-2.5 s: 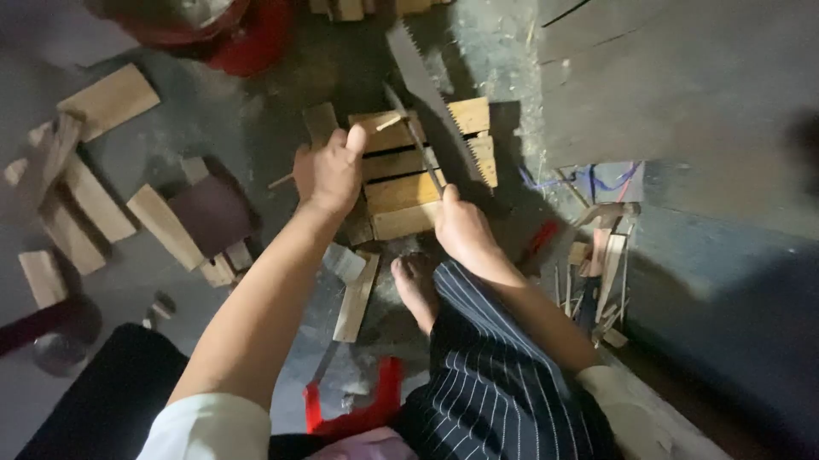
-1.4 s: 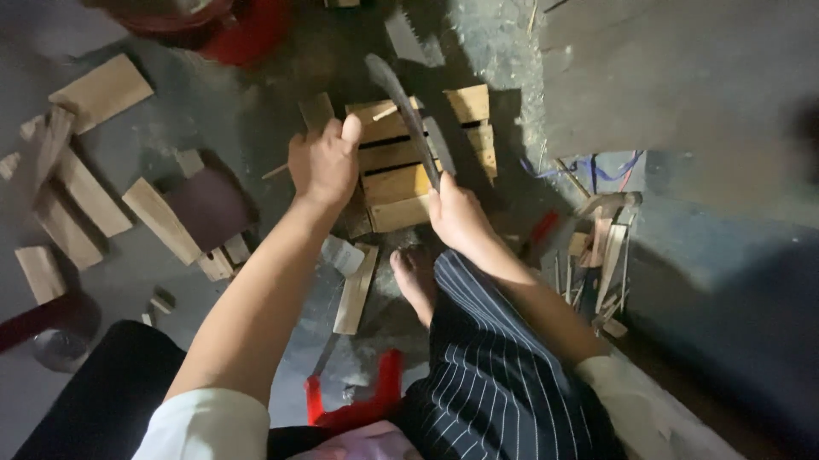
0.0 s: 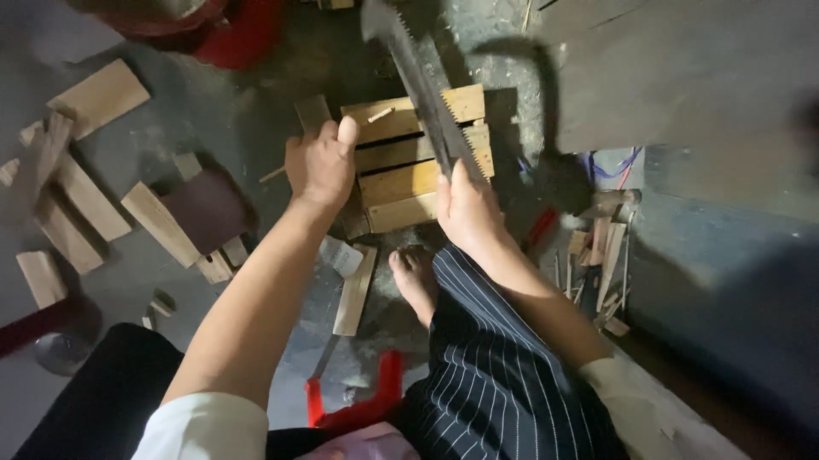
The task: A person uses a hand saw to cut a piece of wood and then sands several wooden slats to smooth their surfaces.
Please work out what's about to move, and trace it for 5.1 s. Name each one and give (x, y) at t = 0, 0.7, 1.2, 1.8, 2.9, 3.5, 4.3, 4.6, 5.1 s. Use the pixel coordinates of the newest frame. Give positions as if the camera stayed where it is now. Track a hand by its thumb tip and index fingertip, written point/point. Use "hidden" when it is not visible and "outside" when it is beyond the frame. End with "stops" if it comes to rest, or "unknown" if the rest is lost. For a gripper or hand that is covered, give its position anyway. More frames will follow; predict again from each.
curved billhook knife: (431, 112) (411, 139) (411, 136) (413, 136) (414, 140) (417, 119) (413, 143) (416, 138) (419, 111)
left hand: (345, 141)/(341, 136) (350, 132)/(339, 144) (351, 141)/(341, 144) (347, 143)/(343, 146) (348, 137)/(344, 143) (345, 143)/(343, 144) (357, 125)/(343, 143) (352, 138)/(345, 147) (347, 141)/(345, 135)
right hand: (437, 181)/(449, 167) (421, 199)/(433, 181) (427, 191)/(433, 186) (429, 191)/(439, 175) (431, 194)/(438, 177) (431, 188)/(443, 173) (430, 197)/(440, 182) (432, 195)/(437, 190) (429, 190)/(440, 176)

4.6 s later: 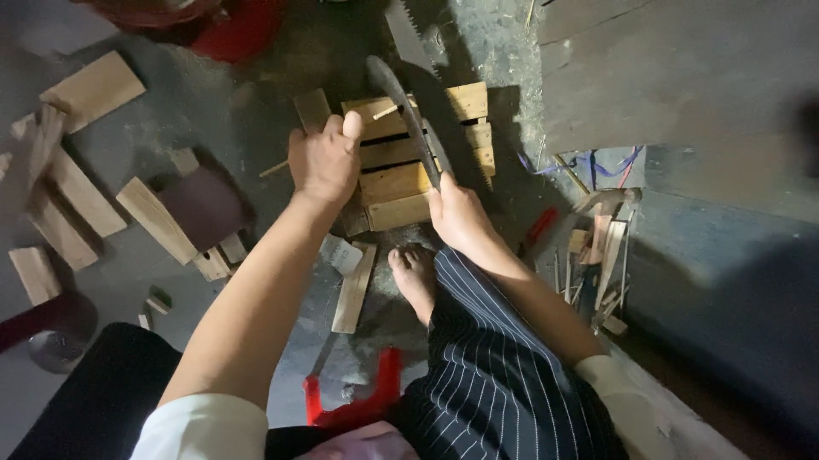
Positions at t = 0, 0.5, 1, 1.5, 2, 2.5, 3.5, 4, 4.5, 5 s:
curved billhook knife: (417, 134) (420, 107) (425, 102) (418, 109) (423, 122) (422, 130) (415, 135) (418, 139) (414, 136) (422, 108)
right hand: (433, 192)/(438, 188) (430, 187)/(441, 172) (433, 178)/(446, 164) (435, 181)/(445, 167) (431, 187)/(441, 174) stops

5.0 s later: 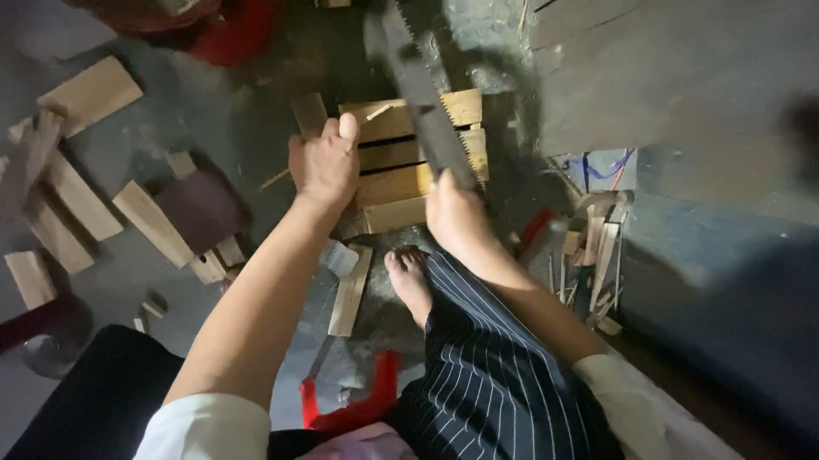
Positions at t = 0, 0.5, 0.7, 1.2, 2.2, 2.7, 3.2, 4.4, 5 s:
curved billhook knife: (418, 112) (422, 104) (414, 136) (415, 128) (413, 135) (424, 128) (411, 136) (418, 140) (419, 137)
right hand: (427, 191)/(438, 183) (431, 188)/(441, 178) (429, 194)/(434, 185) (432, 191)/(437, 182) (428, 193)/(433, 185) (441, 182)/(437, 188) (428, 193)/(435, 182) (432, 194)/(439, 187) (433, 189)/(434, 201)

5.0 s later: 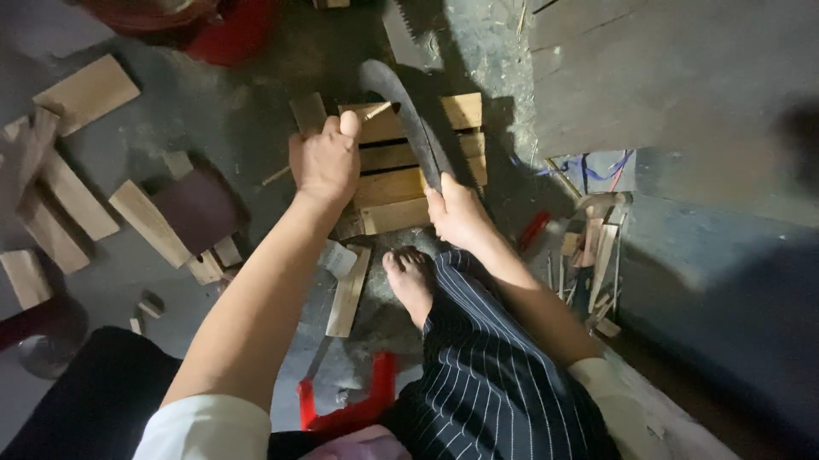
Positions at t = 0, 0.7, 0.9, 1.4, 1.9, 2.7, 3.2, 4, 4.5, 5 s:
curved billhook knife: (418, 137) (419, 136) (414, 118) (419, 135) (415, 144) (423, 109) (418, 135) (427, 103) (410, 128) (417, 130)
right hand: (432, 189)/(434, 201) (430, 188)/(427, 194) (431, 183)/(441, 171) (428, 188)/(425, 199) (431, 196)/(438, 191) (440, 185)/(445, 190) (432, 190)/(430, 202) (450, 178)/(450, 176) (426, 188)/(432, 181) (433, 183)/(433, 189)

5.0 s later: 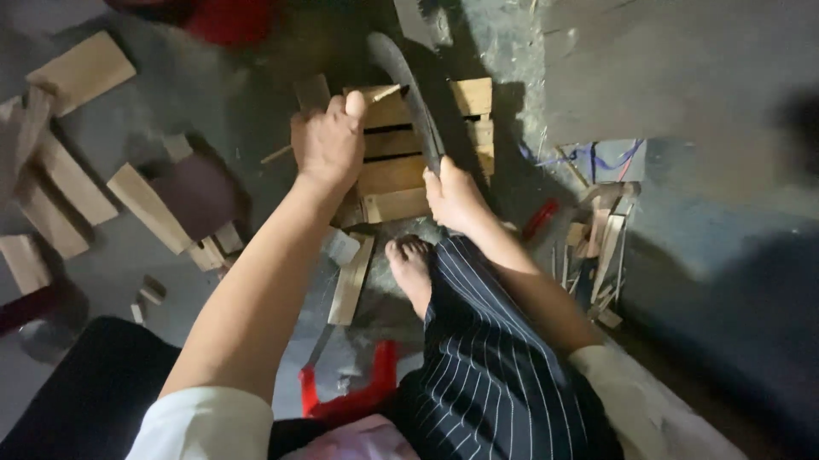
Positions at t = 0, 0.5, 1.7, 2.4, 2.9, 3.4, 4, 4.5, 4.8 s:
curved billhook knife: (421, 115) (436, 83) (418, 115) (415, 117) (435, 82) (426, 120) (423, 117) (426, 87) (431, 109)
right hand: (436, 170)/(436, 176) (448, 159)/(449, 157) (430, 171)/(438, 168) (428, 174)/(438, 169) (445, 158)/(446, 161) (434, 173)/(432, 180) (432, 173)/(441, 168) (432, 164)/(444, 161) (436, 168)/(433, 177)

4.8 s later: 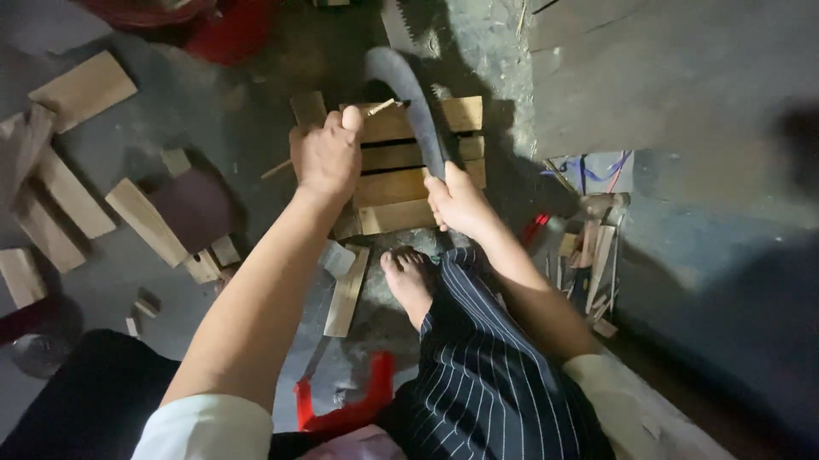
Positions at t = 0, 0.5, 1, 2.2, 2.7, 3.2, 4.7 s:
right hand: (429, 180)/(426, 189) (427, 186)/(426, 193) (427, 185)/(436, 182) (425, 178)/(430, 182) (427, 183)/(426, 193) (430, 181)/(428, 190) (443, 172)/(445, 173)

